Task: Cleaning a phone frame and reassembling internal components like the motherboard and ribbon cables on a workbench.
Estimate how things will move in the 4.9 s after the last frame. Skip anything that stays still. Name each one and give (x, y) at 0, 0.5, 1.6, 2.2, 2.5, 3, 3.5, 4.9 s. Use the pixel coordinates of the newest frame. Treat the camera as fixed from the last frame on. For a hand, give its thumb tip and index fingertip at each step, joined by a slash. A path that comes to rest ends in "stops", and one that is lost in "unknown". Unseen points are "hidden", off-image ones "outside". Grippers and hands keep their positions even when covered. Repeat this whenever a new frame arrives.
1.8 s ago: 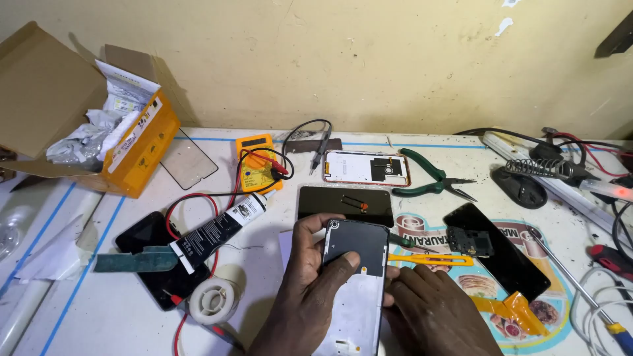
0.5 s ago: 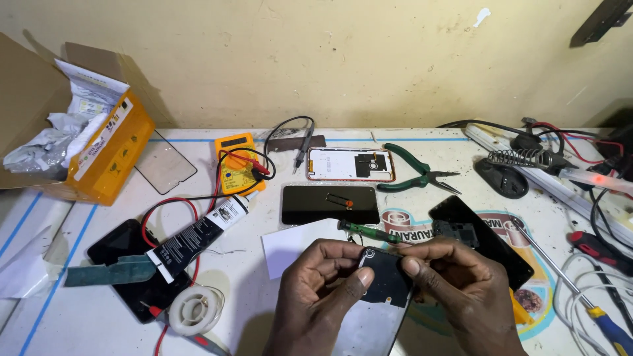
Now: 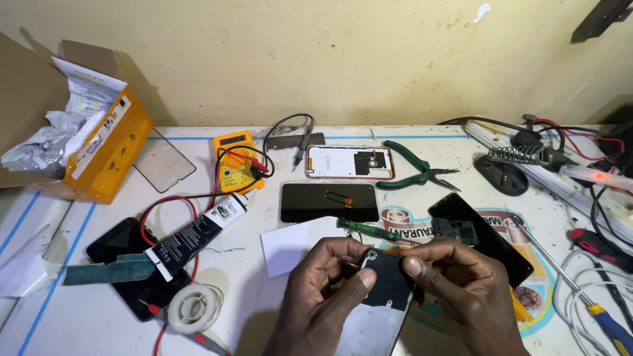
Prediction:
phone frame with motherboard: (375, 316) (389, 316) (312, 285) (310, 282) (320, 286) (327, 290) (333, 294) (344, 302)
yellow cleaning brush: (401, 249) (401, 249) (401, 249) (401, 249) (401, 249) (395, 253) (413, 207) (394, 239)
left hand: (369, 273)/(372, 259) (377, 277)/(383, 258) (301, 232)/(297, 216) (293, 231)/(291, 211) (305, 234)/(300, 215) (315, 241)/(315, 222) (324, 246)/(324, 227) (337, 250)/(335, 230)
right hand: (409, 267)/(406, 262) (424, 267)/(418, 265) (387, 282)/(381, 283) (493, 229)/(480, 216) (561, 288)/(563, 275) (416, 271)/(399, 243) (428, 198)/(417, 201) (396, 234)/(406, 238)

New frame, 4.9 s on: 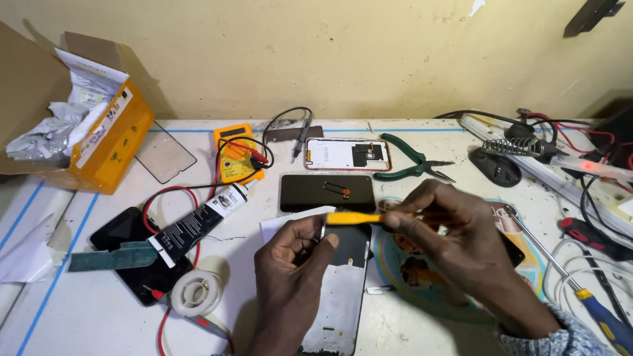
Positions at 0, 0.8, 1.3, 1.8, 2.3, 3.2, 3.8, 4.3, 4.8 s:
phone frame with motherboard: (339, 285) (337, 279) (331, 272) (344, 272) (373, 268) (251, 220) (267, 228) (283, 232) (279, 237)
yellow cleaning brush: (386, 218) (393, 210) (419, 216) (422, 251) (427, 250) (436, 250) stops
left hand: (333, 236)/(331, 217) (330, 235)/(329, 217) (321, 228)/(318, 210) (326, 229)/(321, 216) (351, 247)/(343, 218) (211, 192)/(267, 173) (234, 194)/(286, 183) (287, 211)/(300, 192) (288, 208)/(295, 195)
right hand: (389, 219)/(399, 223) (401, 210)/(414, 218) (426, 219)/(436, 224) (426, 248)/(430, 247) (398, 272)/(402, 271) (434, 228)/(435, 220) (372, 252)/(370, 246) (493, 216)/(486, 208) (346, 204)/(338, 184)

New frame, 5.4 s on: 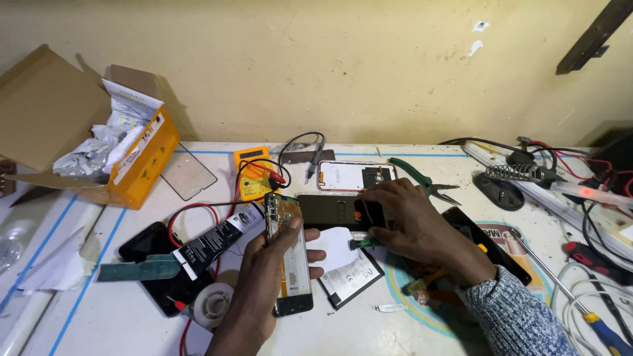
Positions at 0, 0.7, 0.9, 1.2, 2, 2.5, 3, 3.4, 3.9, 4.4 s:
phone frame with motherboard: (291, 252) (293, 253) (293, 253) (290, 251) (357, 293) (365, 278) (384, 217) (378, 220) (381, 218) (376, 211)
replacement phone screen with ribbon cable: (338, 212) (348, 207) (347, 204) (370, 194) (454, 264) (499, 263) (465, 249) (474, 254) (449, 260) (439, 266)
black SIM tray: (342, 210) (353, 217) (359, 227) (359, 227) (359, 227) (359, 227) hidden hidden hidden hidden
left hand: (298, 220)/(303, 216) (298, 224)/(302, 222) (298, 222)/(304, 220) (298, 219)/(302, 214) (389, 287)/(375, 245) (378, 274)/(369, 237) (356, 187)/(390, 194) (371, 191)/(409, 202) (371, 198)/(402, 184) (365, 194)/(385, 168)
right hand: (369, 233)/(359, 195) (371, 217)/(366, 196) (371, 197)/(372, 194) (395, 189)/(391, 189) (431, 304)/(421, 231) (459, 306)/(457, 241) (449, 291)/(450, 234) (460, 295)/(448, 241) (434, 303)/(437, 251) (428, 306)/(424, 255)

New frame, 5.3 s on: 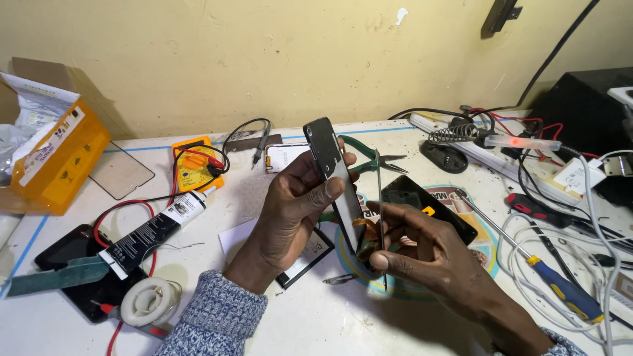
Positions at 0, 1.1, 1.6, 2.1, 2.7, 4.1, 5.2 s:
phone frame with motherboard: (336, 186) (352, 198) (353, 196) (363, 208) (358, 203) (355, 192) (364, 196)
replacement phone screen with ribbon cable: (381, 220) (387, 209) (379, 212) (376, 205) (371, 205) (368, 199) (378, 196)
left hand: (340, 184)/(342, 151) (367, 215)/(358, 160) (365, 210)/(355, 151) (377, 227)/(368, 161) (372, 227)/(361, 162) (374, 176)/(348, 154) (387, 183)/(358, 156)
right hand: (374, 258)/(368, 207) (378, 251)/(376, 199) (375, 256)/(373, 204) (373, 256)/(375, 202) (370, 257)/(370, 207) (391, 265)/(371, 211) (393, 259)/(377, 205)

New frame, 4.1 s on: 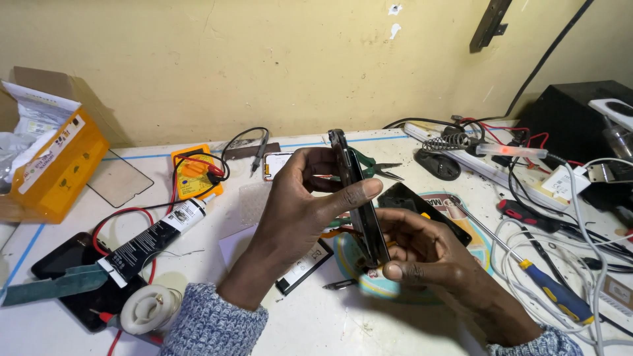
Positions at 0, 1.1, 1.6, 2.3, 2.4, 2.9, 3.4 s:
phone frame with motherboard: (354, 199) (363, 203) (365, 199) (355, 202) (353, 204) (350, 206) (339, 226)
left hand: (374, 184)/(347, 162) (386, 190)/(357, 164) (387, 200)/(360, 159) (366, 210)/(355, 169) (364, 209)/(354, 162) (341, 164)/(340, 167) (352, 231)/(359, 204)
right hand: (390, 270)/(369, 218) (391, 264)/(375, 212) (385, 267)/(379, 209) (368, 264)/(367, 197) (366, 266)/(365, 198) (373, 248)/(357, 217) (369, 249)/(351, 233)

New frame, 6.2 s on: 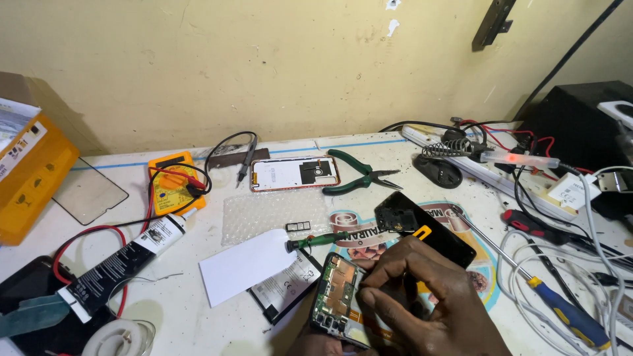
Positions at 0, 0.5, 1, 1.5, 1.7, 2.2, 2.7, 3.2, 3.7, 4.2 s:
phone frame with motherboard: hidden hidden (365, 313) (359, 323) (357, 322) (357, 317) (350, 319) (354, 328) (353, 332) (354, 333)
yellow cleaning brush: (413, 239) (413, 239) (393, 254) (421, 226) (438, 233) (403, 281) (401, 298) (413, 276) (387, 304) (388, 309)
right hand: (363, 288)/(369, 299) (375, 310)/(388, 304) (435, 241)/(423, 224) (431, 232)/(426, 232) (410, 281)/(407, 257) (388, 313)/(362, 286) (388, 328)/(374, 322) (417, 277)/(418, 277) (400, 289)/(407, 284) (406, 278)/(416, 273)

